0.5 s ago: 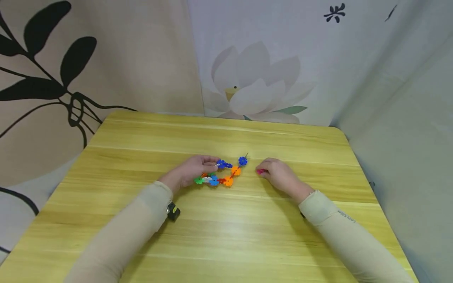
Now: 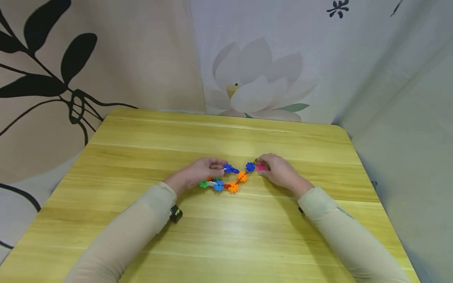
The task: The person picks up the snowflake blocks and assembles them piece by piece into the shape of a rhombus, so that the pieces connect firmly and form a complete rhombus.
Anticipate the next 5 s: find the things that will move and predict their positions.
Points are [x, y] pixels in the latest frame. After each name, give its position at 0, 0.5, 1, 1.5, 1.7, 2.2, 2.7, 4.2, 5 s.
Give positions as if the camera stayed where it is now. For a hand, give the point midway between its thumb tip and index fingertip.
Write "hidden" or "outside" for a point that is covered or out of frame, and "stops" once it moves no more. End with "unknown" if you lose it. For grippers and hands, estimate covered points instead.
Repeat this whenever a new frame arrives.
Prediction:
multicolored snowflake block assembly: [228, 179] [227, 180] [226, 181] [230, 186] [231, 185] [231, 183] [231, 184] [233, 185] [234, 187]
pink snowflake block: [261, 168] [265, 175] [254, 154] [248, 166] [247, 169] [243, 167] stops
left hand: [222, 167] [225, 170] [226, 173] [229, 180] [231, 177] [229, 169] stops
right hand: [253, 168] [260, 173] [253, 154] [246, 165] [244, 168] [241, 166] [241, 166] [260, 172] [259, 170]

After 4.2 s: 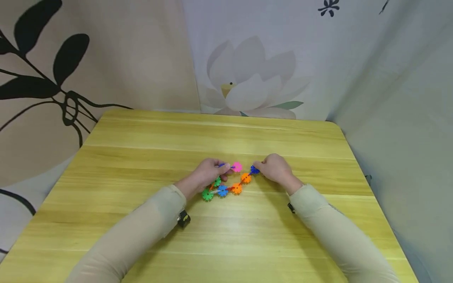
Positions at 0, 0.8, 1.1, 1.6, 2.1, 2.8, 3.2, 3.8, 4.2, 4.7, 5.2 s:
multicolored snowflake block assembly: [230, 183] [231, 185] [232, 186] [230, 184] [223, 181] stops
brown snowflake block: hidden hidden hidden [256, 161] [256, 175] [251, 179] [251, 175] [251, 168] [244, 172] stops
right hand: [256, 169] [256, 168] [255, 170] [251, 160] [252, 176] [249, 182] [250, 187] [247, 169] [239, 174] stops

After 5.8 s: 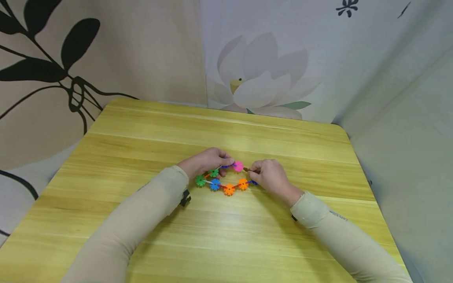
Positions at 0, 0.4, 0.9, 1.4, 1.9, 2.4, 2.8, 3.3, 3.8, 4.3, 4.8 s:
brown snowflake block: [246, 169] [245, 168] [245, 168] [243, 166] [244, 165] [253, 154] [251, 157] [246, 163] [243, 165] stops
right hand: [245, 174] [243, 173] [244, 173] [241, 170] [242, 170] [251, 157] [249, 158] [244, 162] [242, 164] stops

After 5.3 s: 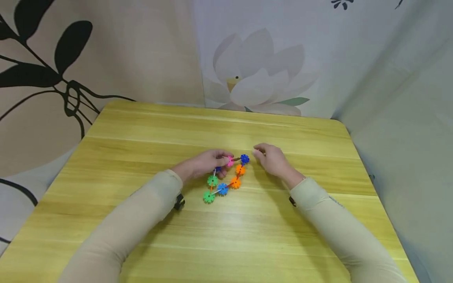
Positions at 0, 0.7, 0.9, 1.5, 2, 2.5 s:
left hand: [227, 160] [228, 164] [228, 163] [229, 163] [231, 164] [213, 157]
right hand: [246, 152] [239, 162] [240, 161] [238, 160] [238, 160] [245, 173]

